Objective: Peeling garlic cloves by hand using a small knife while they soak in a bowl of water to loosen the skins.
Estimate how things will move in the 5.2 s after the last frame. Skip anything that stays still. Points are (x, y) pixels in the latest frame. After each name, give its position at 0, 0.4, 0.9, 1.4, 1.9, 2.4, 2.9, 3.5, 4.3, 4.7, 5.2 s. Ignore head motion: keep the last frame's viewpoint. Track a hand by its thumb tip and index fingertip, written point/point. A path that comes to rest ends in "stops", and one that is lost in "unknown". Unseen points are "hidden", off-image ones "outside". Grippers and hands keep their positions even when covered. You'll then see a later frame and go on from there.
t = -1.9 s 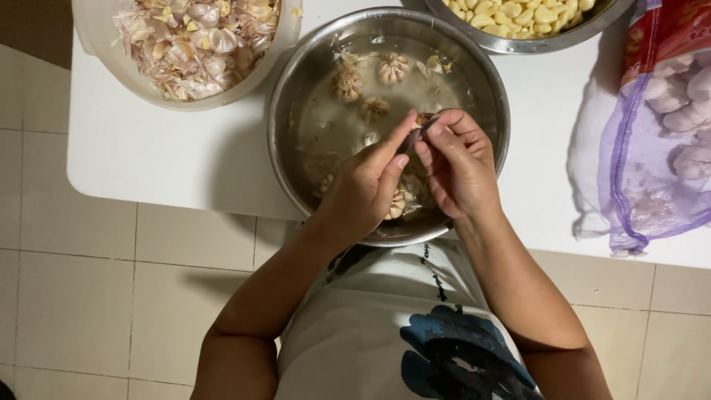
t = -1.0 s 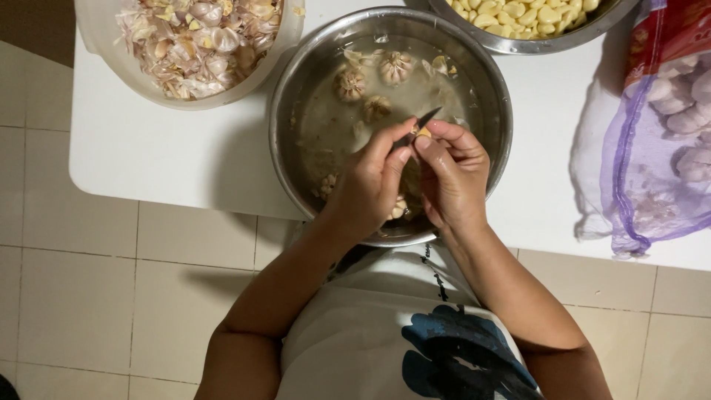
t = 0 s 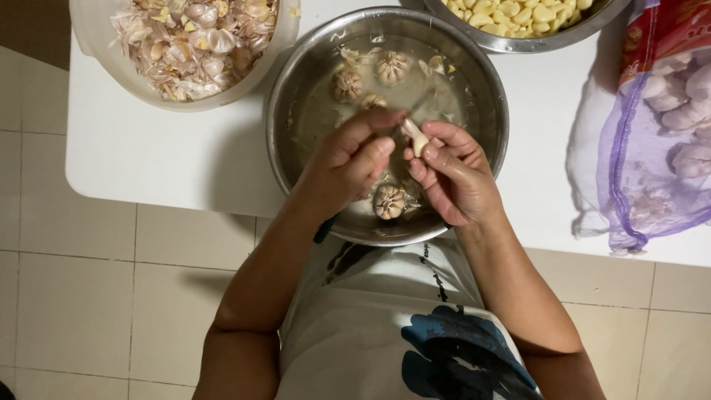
small knife with green handle: (387, 136) (402, 157) (403, 155) (410, 163) (402, 158) (392, 158) (404, 155) (394, 165) (254, 140) (174, 88) (147, 79)
garlic clove: (418, 141) (422, 127) (427, 136) (430, 127) (428, 130) (429, 133) (424, 132) (431, 133) (476, 105) (432, 122) hidden
left hand: (385, 137)/(402, 110) (406, 164)/(415, 121) (406, 165)/(422, 130) (408, 170)/(419, 128) (400, 160)/(418, 129) (392, 153)/(408, 120) (407, 162)/(418, 128) (399, 156)/(412, 131) (235, 33)/(246, 47) (167, 22)/(177, 21) (112, 0)/outside
right hand: (428, 153)/(424, 128) (432, 141)/(431, 118) (431, 144)/(439, 124) (438, 138)/(443, 116) (439, 138)/(439, 116) (435, 141)/(435, 119) (432, 139)/(439, 125) (444, 128)/(438, 117) (482, 106)/(478, 94) (436, 119)/(433, 117) (407, 148)/(397, 137)

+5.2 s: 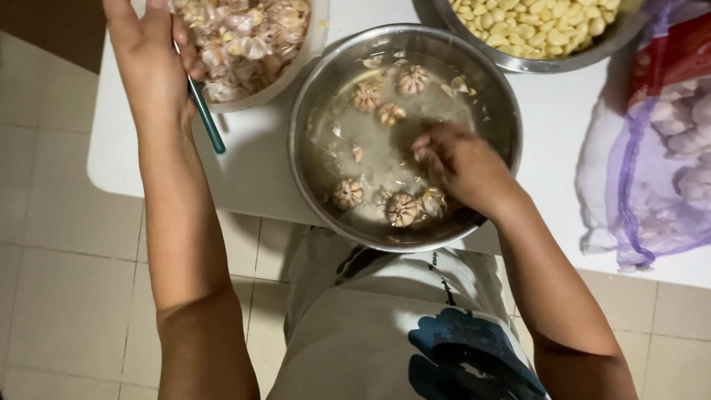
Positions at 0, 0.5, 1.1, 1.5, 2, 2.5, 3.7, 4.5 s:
small knife with green handle: (189, 80) (330, 150) (366, 147) (379, 141) (375, 133) (418, 146) (416, 144) (399, 138)
partial garlic bulb: (390, 114) (390, 114) (400, 121) (411, 126) (406, 119) (396, 106) stops
garlic clove: hidden hidden hidden (426, 132) (453, 119) (451, 122) (445, 133) (449, 139)
left hand: (167, 6)/outside (335, 97)/(334, 64) (406, 135)/(392, 117) (402, 128)/(402, 123) (396, 122)/(397, 111) (440, 150)/(451, 116) (426, 134)/(435, 122) (422, 126)/(429, 103)
right hand: (428, 158)/(418, 147) (468, 32)/(487, 11) (405, 132)/(402, 116) (418, 137)/(425, 120) (461, 121)/(458, 110) (456, 132)/(456, 114) (456, 139)/(452, 123) (458, 150)/(454, 124)

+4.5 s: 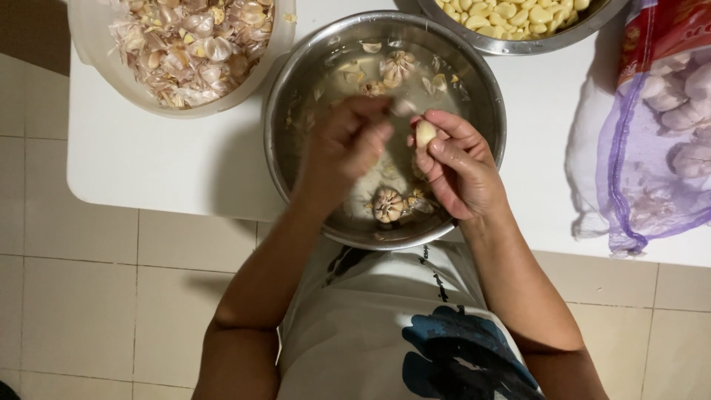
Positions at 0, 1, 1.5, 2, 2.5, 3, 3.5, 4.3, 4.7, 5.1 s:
small knife with green handle: (367, 139) (376, 143) (404, 156) (392, 163) (404, 170) (388, 167) (376, 169) (216, 84) (129, 37) (137, 29)
left hand: (389, 126)/(396, 101) (399, 144)/(414, 110) (410, 169)/(421, 132) (395, 158)/(406, 130) (407, 175)/(416, 134) (390, 163)/(404, 133) (385, 158)/(398, 128) (228, 60)/(216, 15) (148, 22)/(152, 34) (153, 12)/(149, 17)

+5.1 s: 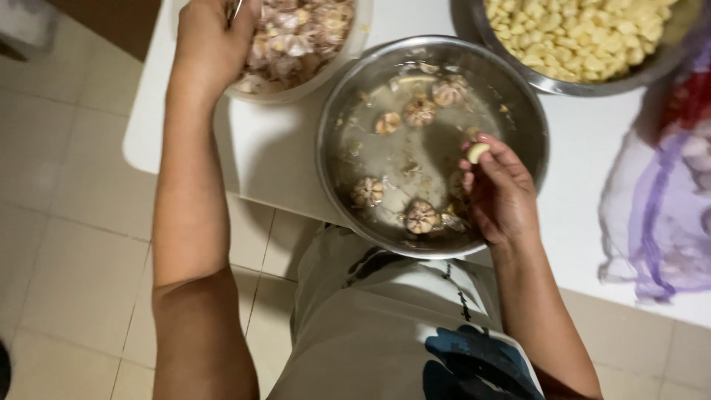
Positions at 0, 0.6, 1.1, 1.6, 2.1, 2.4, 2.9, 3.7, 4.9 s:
small knife with green handle: (234, 16) (358, 128) (364, 143) (396, 142) (407, 152) (403, 142) (450, 153) (453, 160) (443, 168)
partial garlic bulb: (388, 123) (388, 123) (406, 135) (428, 148) (434, 137) (428, 144) (490, 106) stops
garlic clove: (478, 152) (597, 29) hidden hidden hidden hidden hidden hidden hidden
garlic clove: hidden hidden hidden hidden (447, 146) (469, 141) (471, 139) (471, 151) (474, 149)
left hand: (253, 3)/(247, 7) (373, 101)/(383, 84) (376, 109)/(387, 96) (424, 138)/(424, 131) (416, 125)/(428, 121) (428, 139)/(426, 133) (462, 154)/(474, 130) (472, 162)/(485, 139) (447, 159)/(456, 149)
right hand: (480, 154)/(478, 138) (537, 22)/(553, 18) (395, 148)/(392, 145) (430, 155)/(435, 133) (454, 147)/(461, 139) (477, 140)/(476, 131) (481, 145)/(476, 133) (478, 158)/(470, 141) (482, 149)/(474, 141)

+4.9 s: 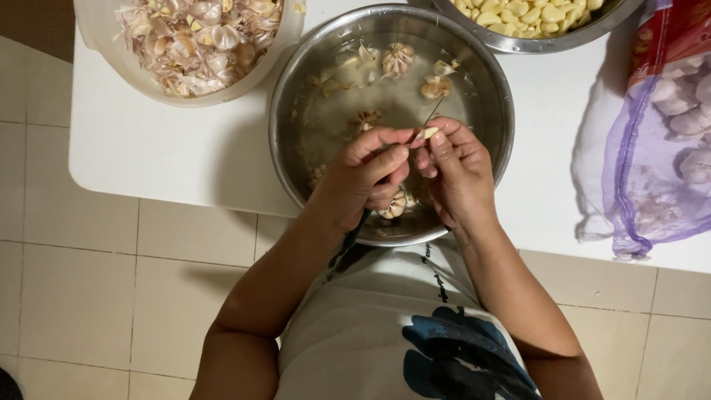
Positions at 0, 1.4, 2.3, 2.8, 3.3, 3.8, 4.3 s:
small knife with green handle: (398, 159) (405, 158) (407, 161) (414, 164) (399, 191) (410, 165) (409, 168)
garlic clove: (430, 133) (432, 143) (428, 141) (433, 143) (443, 142) (439, 145) (431, 153)
left hand: (400, 150)/(410, 136) (400, 164)/(417, 144) (409, 169)/(418, 135) (412, 172)/(425, 143) (407, 173)/(424, 146) (406, 170)/(422, 138) (407, 179)/(429, 145)
right hand: (437, 132)/(429, 124) (438, 146)/(429, 131) (432, 146)/(434, 131) (437, 148)/(440, 132) (449, 146)/(456, 116) (441, 152)/(483, 102) (433, 164)/(528, 93)

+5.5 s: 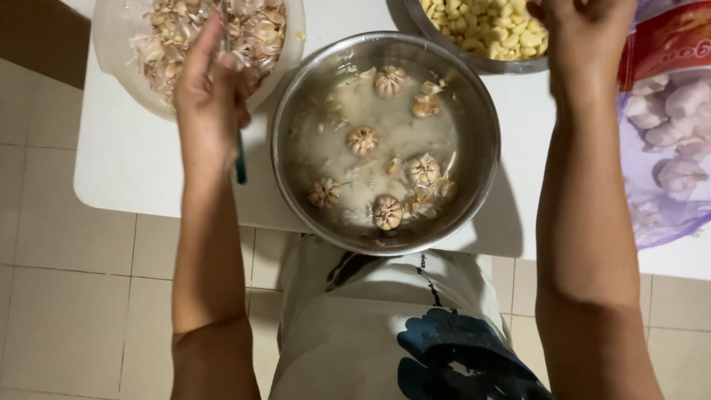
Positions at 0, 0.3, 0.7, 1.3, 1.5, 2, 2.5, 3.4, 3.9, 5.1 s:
small knife with green handle: (232, 83) (197, 77) (219, 103) (394, 161) (396, 162) (399, 164) (396, 164) (395, 167) (393, 171) (380, 166)
garlic clove: hidden hidden (409, 124) (422, 137) (422, 139) (417, 152) (411, 159) (411, 157) (418, 151) (428, 155)
left hand: (227, 56)/(215, 12) (196, 29)/(195, 15) (215, 51)/(218, 38) (403, 163)/(413, 131) (406, 165)/(415, 134) (408, 169)/(408, 145) (396, 167)/(405, 151) (392, 175)/(402, 151) (393, 170)/(403, 153) (380, 173)/(388, 146)

